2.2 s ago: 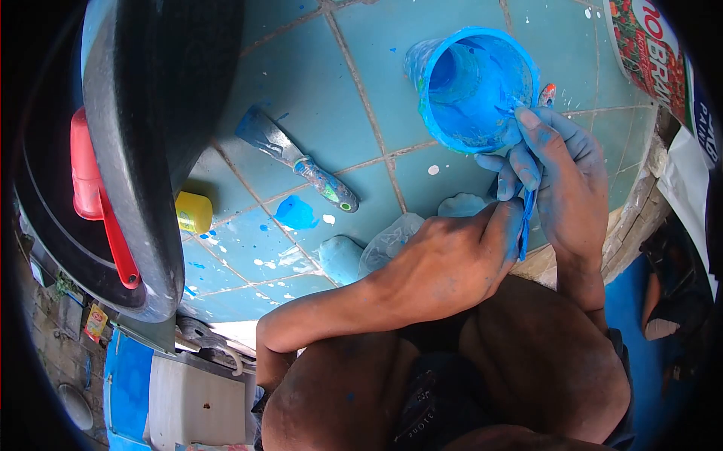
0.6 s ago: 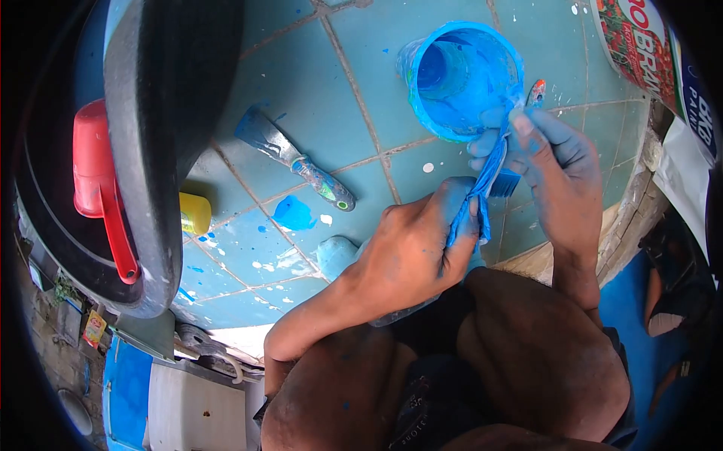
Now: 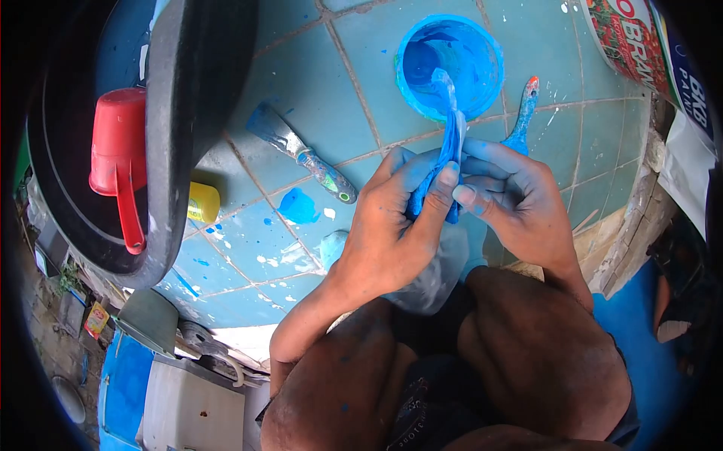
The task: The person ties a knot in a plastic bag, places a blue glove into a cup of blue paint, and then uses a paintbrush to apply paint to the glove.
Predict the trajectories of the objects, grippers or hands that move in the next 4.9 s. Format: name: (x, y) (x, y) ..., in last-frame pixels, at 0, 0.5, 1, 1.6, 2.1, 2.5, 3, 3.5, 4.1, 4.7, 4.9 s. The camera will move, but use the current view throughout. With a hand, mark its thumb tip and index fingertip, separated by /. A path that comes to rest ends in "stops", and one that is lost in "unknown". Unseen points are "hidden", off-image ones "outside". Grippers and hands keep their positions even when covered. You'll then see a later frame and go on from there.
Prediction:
plastic bag smeared with blue paint: (441, 175) (458, 199) (434, 244) (455, 211) (478, 220) (469, 207) (447, 234) (436, 217) (434, 223) (433, 225) (429, 220)
left hand: (446, 180)/(443, 172) (439, 223)/(436, 199) (411, 232)/(391, 250) (439, 223)/(433, 214) (452, 241)/(445, 208) (463, 224)/(446, 174) (449, 233)/(448, 232) (424, 224)/(414, 235) (451, 237)/(428, 203) (422, 219)/(423, 239) (439, 224)/(434, 238)
right hand: (463, 189)/(451, 151) (489, 181)/(473, 173) (452, 216)/(432, 210) (473, 166)/(450, 184) (522, 161)/(490, 205) (484, 182)/(446, 174) (462, 219)/(447, 153) (442, 229)/(427, 205) (449, 191)/(436, 202) (437, 209)/(426, 217) (441, 198)/(421, 204)

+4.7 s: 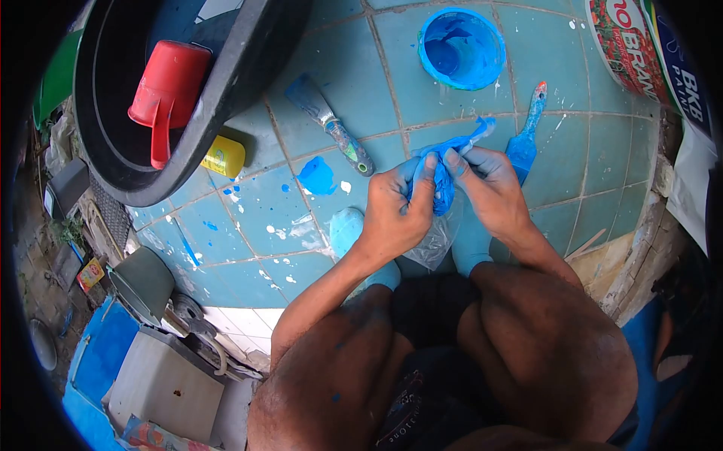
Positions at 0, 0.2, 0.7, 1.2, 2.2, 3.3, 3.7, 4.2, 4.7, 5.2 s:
plastic bag smeared with blue paint: (442, 175) (439, 170) (472, 173) (479, 143) (492, 121) (499, 125) (500, 126) (475, 122) (468, 114) (497, 125)
left hand: (433, 164)/(432, 190) (447, 171)/(443, 192) (470, 190)/(460, 176) (476, 165)/(468, 138) (489, 158)/(470, 150) (484, 174)/(477, 148) (485, 170)/(481, 144) (477, 142)/(464, 149) (461, 118)/(472, 126) (468, 146)/(462, 138)
right hand: (446, 156)/(436, 171) (450, 146)/(433, 157) (487, 133)/(458, 140) (491, 87)/(468, 106) (484, 53)/(478, 75) (488, 45)/(481, 65) (488, 49)/(482, 69) (493, 56)/(476, 74) (478, 128)/(469, 109) (533, 116)/(533, 104)

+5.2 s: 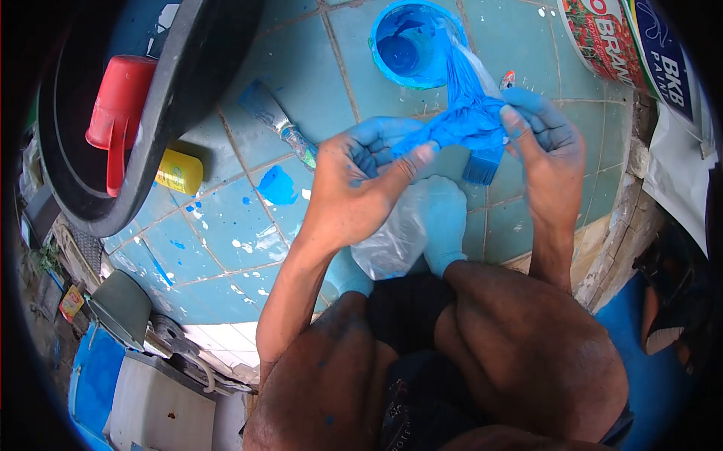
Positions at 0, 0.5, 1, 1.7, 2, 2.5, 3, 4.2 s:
plastic bag smeared with blue paint: (463, 122) (445, 139) (419, 155) (429, 157) (427, 179) (421, 178) (417, 184) (417, 194)
left hand: (431, 148)/(424, 139) (389, 154)/(398, 143) (403, 160)/(403, 148) (397, 169)/(400, 150) (405, 171)/(408, 154) (400, 169)/(401, 153) (395, 179)/(402, 171) (399, 180)/(398, 172)
right hand: (504, 110)/(502, 97) (496, 141)/(493, 107) (449, 176)/(445, 151) (466, 171)/(447, 155) (437, 192)/(441, 189) (434, 158)/(429, 159) (432, 165)/(434, 158) (428, 205)/(417, 180)

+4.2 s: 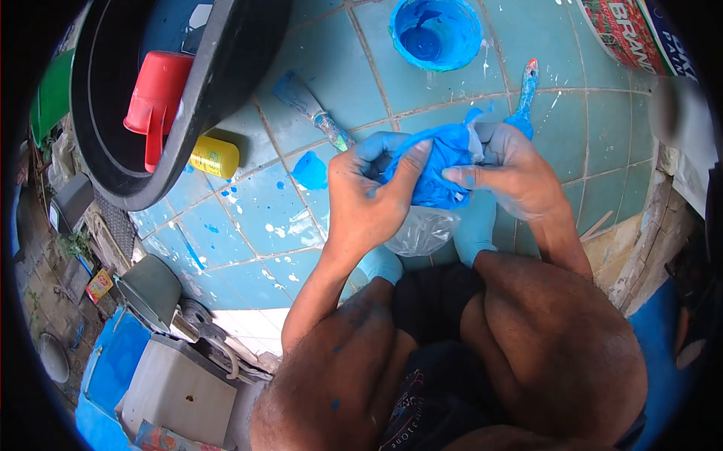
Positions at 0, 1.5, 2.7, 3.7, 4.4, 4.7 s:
plastic bag smeared with blue paint: (438, 167) (426, 165) (439, 156) (437, 158) (433, 113) (442, 109)
left hand: (421, 153)/(421, 147) (412, 150)/(407, 131) (430, 163)/(411, 165) (422, 137)/(415, 122) (416, 94)/(410, 91) (432, 82)/(421, 63)
right hand: (449, 176)/(439, 154) (437, 155)/(432, 159) (450, 134)/(435, 141) (441, 133)/(443, 134) (452, 82)/(437, 94) (453, 84)/(451, 89)

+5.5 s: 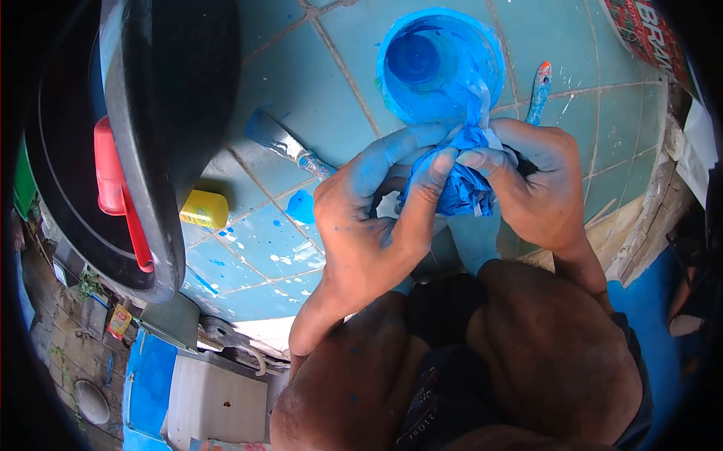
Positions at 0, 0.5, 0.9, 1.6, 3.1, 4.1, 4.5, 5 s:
plastic bag smeared with blue paint: (460, 178) (456, 160) (470, 176) (466, 184) (479, 192) (477, 190) (482, 199) (470, 196)
left hand: (441, 158)/(432, 131) (435, 158)/(429, 133) (447, 162)/(440, 146) (443, 157)/(443, 153) (493, 202)/(482, 198) (483, 199)/(473, 192) (488, 219)/(484, 215) (475, 206)/(468, 209)
right hand: (465, 153)/(480, 159) (473, 146)/(463, 138) (478, 147)/(470, 134) (464, 158)/(461, 151) (486, 107)/(465, 112) (487, 111)/(475, 117) (491, 114)/(477, 119) (495, 113)/(480, 114)

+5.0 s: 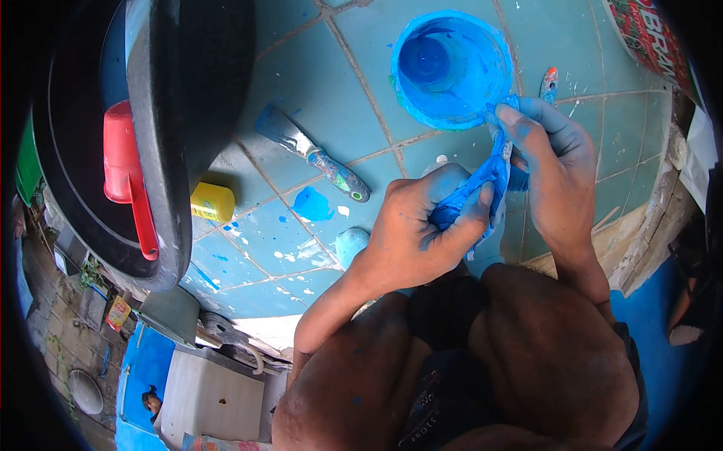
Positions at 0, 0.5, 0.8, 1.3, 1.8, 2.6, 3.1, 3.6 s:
plastic bag smeared with blue paint: (478, 192) (465, 192) (456, 196) (434, 185) (425, 185) (421, 173) (391, 172) (327, 231)
blue paintbrush with orange-tipped handle: (548, 90) (548, 90) (548, 90) (535, 130) (603, 87) (536, 65) (540, 58) (549, 37)
left hand: (482, 202)/(475, 206) (472, 178)/(470, 143) (466, 173)/(474, 165) (444, 149)/(454, 153) (439, 152)/(445, 158) (443, 145)/(443, 154) (402, 138)/(409, 128) (325, 219)/(332, 210)
right hand: (504, 111)/(488, 113) (494, 122)/(485, 120) (496, 141)/(489, 131) (539, 113)/(551, 108) (645, 107)/(637, 95) (603, 57)/(598, 36) (586, 48)/(594, 19) (629, 59)/(630, 23)

